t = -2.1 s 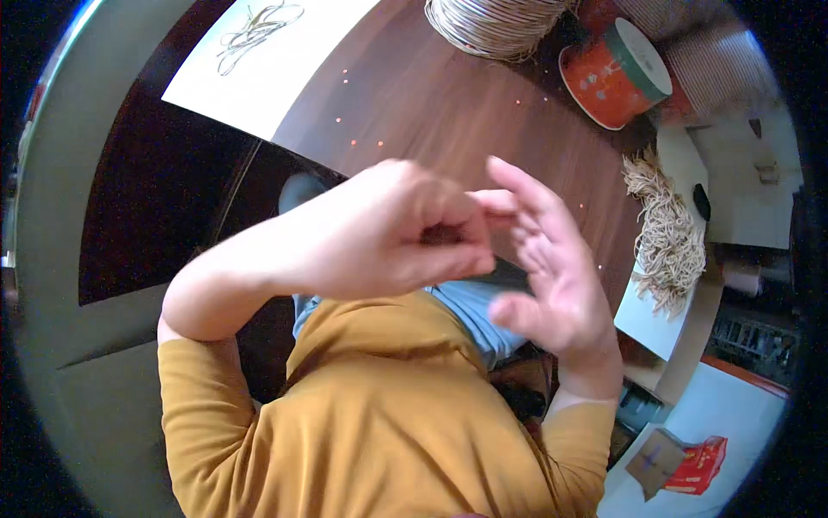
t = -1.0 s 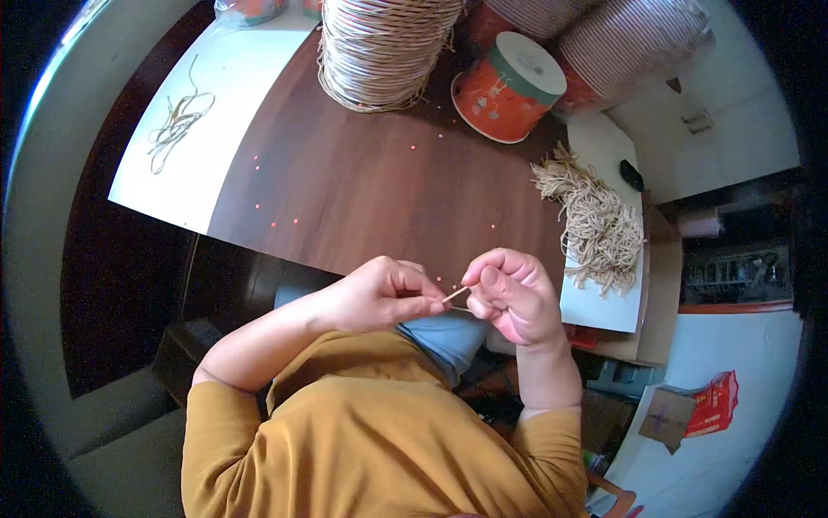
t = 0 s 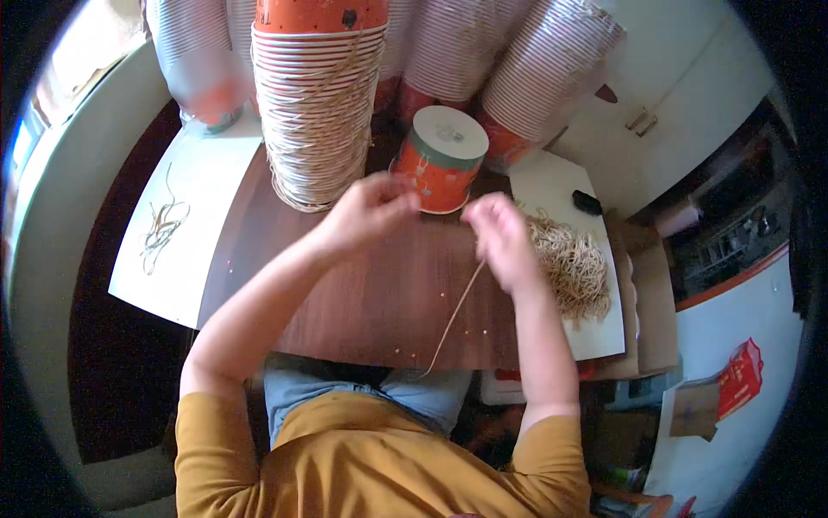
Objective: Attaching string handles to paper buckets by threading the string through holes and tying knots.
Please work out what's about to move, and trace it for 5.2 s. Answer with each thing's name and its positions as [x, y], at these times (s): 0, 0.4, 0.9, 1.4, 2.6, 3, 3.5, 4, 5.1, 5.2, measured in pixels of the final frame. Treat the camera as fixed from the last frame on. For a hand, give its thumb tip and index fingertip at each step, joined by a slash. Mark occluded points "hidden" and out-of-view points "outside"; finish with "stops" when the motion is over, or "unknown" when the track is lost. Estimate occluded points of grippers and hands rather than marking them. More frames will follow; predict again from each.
orange paper bucket with white inside: [440, 158] [455, 139] [420, 243] [367, 294] [404, 313] [401, 317] [402, 317] [402, 318] [401, 307] [402, 300]
tan piece of string: [457, 311] [471, 242] [469, 262] [466, 292] hidden hidden hidden hidden hidden hidden
left hand: [412, 200]/[404, 194] [418, 133]/[411, 116] [371, 312]/[316, 196] [312, 343]/[303, 238] [340, 269]/[347, 258] [334, 275]/[345, 255] [334, 278]/[343, 259] [335, 278]/[345, 256] [388, 236]/[390, 225] [380, 219]/[380, 208]
right hand: [479, 205]/[474, 212] [518, 135]/[512, 138] [482, 263]/[475, 244] [497, 270]/[488, 269] [443, 257]/[450, 251] [444, 259]/[447, 260] [443, 255]/[446, 254] [441, 254]/[449, 257] [451, 263]/[440, 249] [455, 265]/[448, 251]

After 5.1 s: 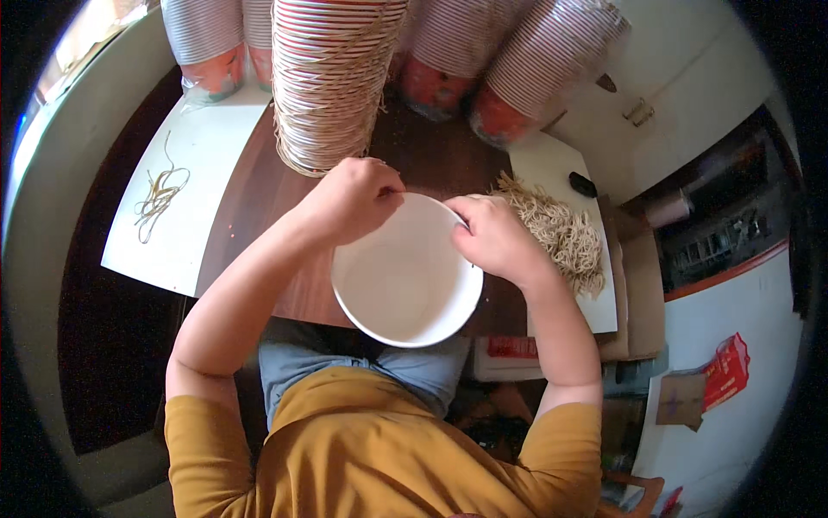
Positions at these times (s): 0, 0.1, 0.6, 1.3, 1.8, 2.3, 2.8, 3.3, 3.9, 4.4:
orange paper bucket with white inside: [408, 269] [408, 263] [411, 258] [411, 258] [406, 258] [407, 258] [410, 259] [410, 232] [396, 214] [399, 220]
tan piece of string: hidden hidden [511, 257] [395, 223] [357, 255] [345, 253] [340, 245] [369, 281] [394, 279] [394, 292]
left hand: [398, 197]/[399, 187] [391, 180]/[389, 171] [329, 237]/[337, 214] [379, 235]/[375, 228] [319, 254]/[322, 242] [324, 259]/[328, 243] [328, 258]/[328, 250] [326, 296]/[329, 292] [382, 278]/[382, 262] [378, 313]/[390, 296]
right hand: [457, 226]/[446, 213] [460, 229]/[453, 216] [526, 190]/[490, 176] [401, 221]/[395, 211] [370, 251]/[371, 249] [357, 247]/[359, 248] [346, 250]/[346, 249] [405, 307]/[408, 304] [385, 310]/[394, 304] [382, 349]/[391, 334]

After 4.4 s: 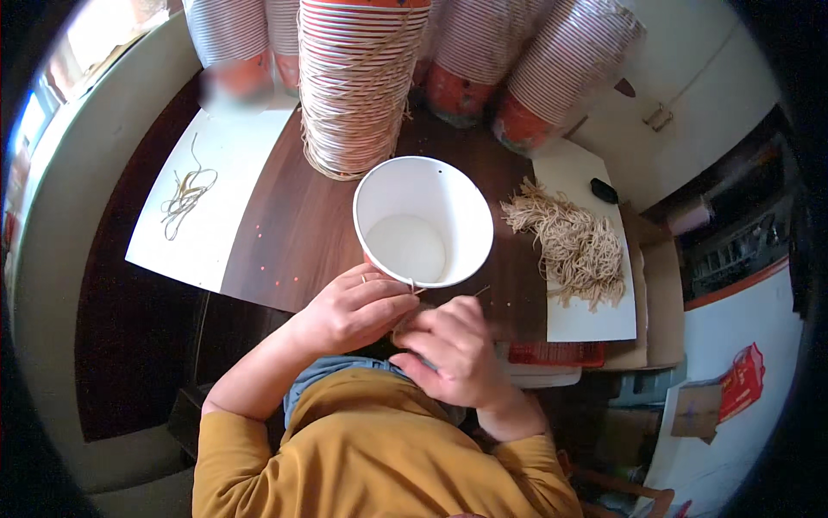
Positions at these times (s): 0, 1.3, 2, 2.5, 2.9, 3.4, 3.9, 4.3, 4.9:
orange paper bucket with white inside: [423, 223] [404, 207] [342, 203] [344, 204] [346, 205] [356, 197] [367, 203] [370, 206] [363, 209]
tan piece of string: [417, 293] [390, 274] [367, 286] [370, 284] [368, 278] [371, 270] [379, 272] [385, 278] [372, 280]
left hand: [401, 313]/[413, 297] [377, 282]/[373, 275] [354, 275]/[352, 269] [352, 279]/[357, 269] [353, 283]/[356, 277] [360, 279]/[355, 257] [369, 261]/[370, 272] [366, 266]/[367, 272] [361, 291]/[364, 291]
right hand: [404, 348]/[412, 334] [397, 280]/[399, 271] [379, 264]/[365, 260] [376, 267]/[362, 262] [383, 267]/[367, 263] [382, 262]/[369, 263] [381, 273]/[374, 273] [397, 270]/[385, 266] [390, 292]/[398, 267]

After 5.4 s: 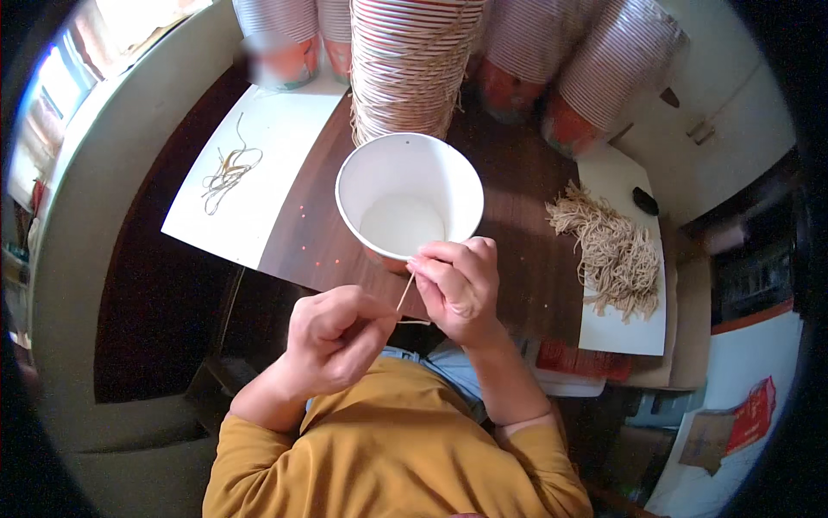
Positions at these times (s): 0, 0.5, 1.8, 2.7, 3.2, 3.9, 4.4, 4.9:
orange paper bucket with white inside: [409, 199] [438, 205] [435, 194] [443, 205] [446, 209] [455, 220] [457, 229] [457, 229]
tan piece of string: [405, 293] [424, 276] [505, 233] [500, 231] [502, 229] [505, 215] [450, 173] [418, 192]
left hand: [386, 316]/[387, 315] [367, 301]/[365, 304] [400, 255]/[396, 273] [437, 141]/[431, 142] [438, 145]/[432, 147] [419, 152]/[414, 154] [420, 191]/[426, 176] [409, 193]/[411, 197]
right hand: [414, 270]/[412, 263] [505, 251]/[501, 238] [409, 299]/[406, 190] [469, 149]/[476, 147] [464, 150]/[470, 149] [478, 161]/[486, 143] [460, 158]/[441, 157] [426, 198]/[423, 191]

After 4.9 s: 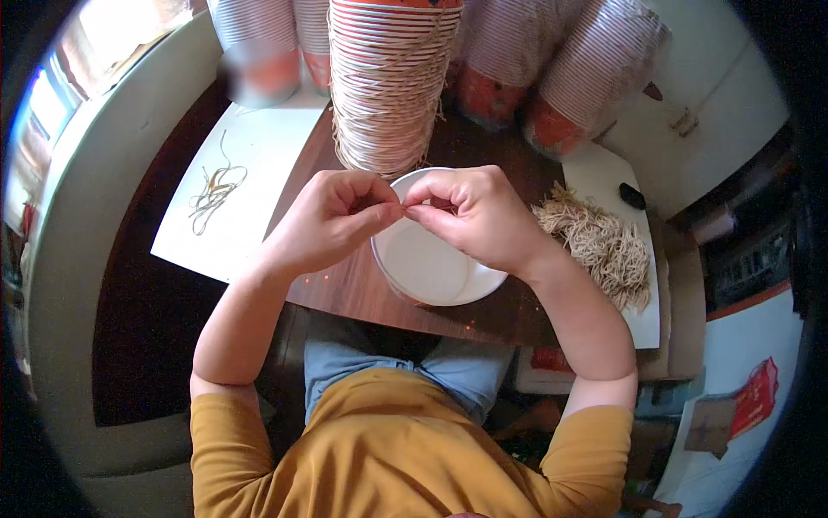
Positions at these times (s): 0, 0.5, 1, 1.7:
tan piece of string: [404, 208] [475, 267] [471, 272] [470, 274]
left hand: [394, 210]/[396, 213] [368, 215]/[372, 206] stops

